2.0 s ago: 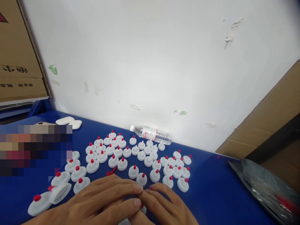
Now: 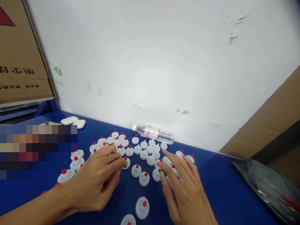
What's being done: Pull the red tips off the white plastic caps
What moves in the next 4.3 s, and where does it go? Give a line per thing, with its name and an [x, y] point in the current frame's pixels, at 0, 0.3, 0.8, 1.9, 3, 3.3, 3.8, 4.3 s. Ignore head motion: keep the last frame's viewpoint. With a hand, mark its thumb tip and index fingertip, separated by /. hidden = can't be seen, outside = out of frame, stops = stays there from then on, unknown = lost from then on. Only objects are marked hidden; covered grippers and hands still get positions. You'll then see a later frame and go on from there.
white plastic cap: [150, 161] [150, 161] [150, 161] [150, 161] [152, 182] [150, 182] [146, 188] [145, 190]
small red tip: hidden hidden hidden hidden hidden [135, 176] [138, 188] [136, 188]
left hand: [119, 166]/[126, 172] [123, 169]/[123, 180] [122, 177]/[122, 178] [118, 183]/[118, 186] [124, 173]/[124, 185] [131, 174]/[136, 179] [130, 183]/[138, 190] [129, 181]/[137, 190]
right hand: [165, 177]/[157, 163] [164, 170]/[160, 158] [150, 189]/[144, 171] [162, 177]/[153, 162] [151, 185]/[151, 177] [155, 190]/[145, 187] [151, 196]/[142, 195] [152, 193]/[141, 196]

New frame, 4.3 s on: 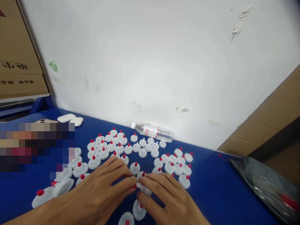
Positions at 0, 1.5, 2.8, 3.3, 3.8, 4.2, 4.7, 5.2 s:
white plastic cap: [143, 188] [141, 205] hidden [159, 196] stops
white plastic cap: [155, 153] [155, 153] [155, 153] [155, 153] [144, 165] [136, 172] [140, 173] [139, 169]
small red tip: [135, 186] [132, 200] hidden [162, 191] stops
left hand: [128, 179]/[135, 188] [126, 189]/[130, 212] [108, 175]/[121, 175] [114, 170]/[134, 171] [118, 159]/[133, 159] [119, 166]/[135, 167] [121, 164]/[130, 173] [128, 164]/[133, 171]

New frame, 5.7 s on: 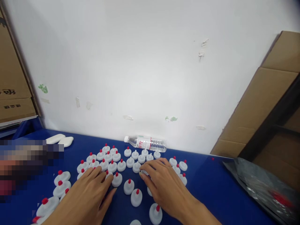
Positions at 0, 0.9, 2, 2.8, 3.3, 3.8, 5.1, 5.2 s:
white plastic cap: [150, 157] [150, 157] [137, 189] [130, 193] [128, 207] [129, 203] hidden hidden
left hand: [113, 183]/[113, 189] [106, 191]/[113, 196] [114, 191]/[125, 187] [104, 199]/[120, 193] unknown
right hand: [143, 173]/[138, 172] [147, 168]/[146, 161] [136, 197]/[130, 186] [126, 206]/[134, 213] [132, 211]/[122, 202] [133, 204]/[121, 214] [150, 166]/[148, 162] [149, 169]/[147, 166]

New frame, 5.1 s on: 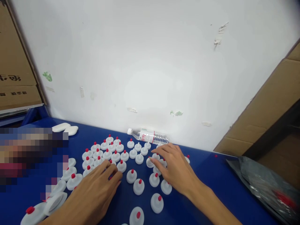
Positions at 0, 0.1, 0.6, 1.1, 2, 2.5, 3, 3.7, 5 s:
white plastic cap: [150, 162] [151, 162] [149, 166] [144, 170] [142, 175] stops
white plastic cap: [159, 148] [159, 148] [159, 148] [159, 148] [159, 148] [158, 150] [152, 156] [133, 176] [163, 145]
small red tip: hidden hidden [147, 158] [144, 161] [145, 166] stops
left hand: [109, 179]/[119, 182] [110, 179]/[119, 184] [112, 179]/[118, 186] [115, 177]/[120, 185] [114, 179]/[125, 183] [124, 181]/[132, 184] [114, 174]/[130, 175] [113, 177]/[127, 173] [113, 176]/[116, 180]
right hand: [153, 158]/[151, 154] [152, 160]/[150, 158] [155, 165]/[152, 166] [155, 169]/[149, 170] [160, 155]/[156, 150] [160, 154]/[157, 148] [153, 162]/[147, 165] [143, 179]/[132, 185] [164, 145]/[161, 144]

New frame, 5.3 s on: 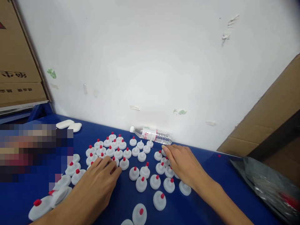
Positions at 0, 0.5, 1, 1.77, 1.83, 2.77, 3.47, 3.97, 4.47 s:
white plastic cap: [142, 157] [142, 157] [142, 157] [141, 179] [141, 180] [140, 184] [136, 178] [136, 189] [145, 174]
left hand: [107, 176]/[118, 176] [105, 175]/[120, 173] [104, 176]/[124, 172] [119, 169]/[134, 168] [120, 169]/[135, 167] unknown
right hand: [165, 146]/[165, 156] [142, 168]/[138, 154] [141, 170]/[139, 155] [137, 180]/[135, 173] [135, 183]/[135, 174] [146, 187]/[130, 197] [134, 185]/[133, 173] [139, 187]/[130, 184] [155, 154]/[154, 157]

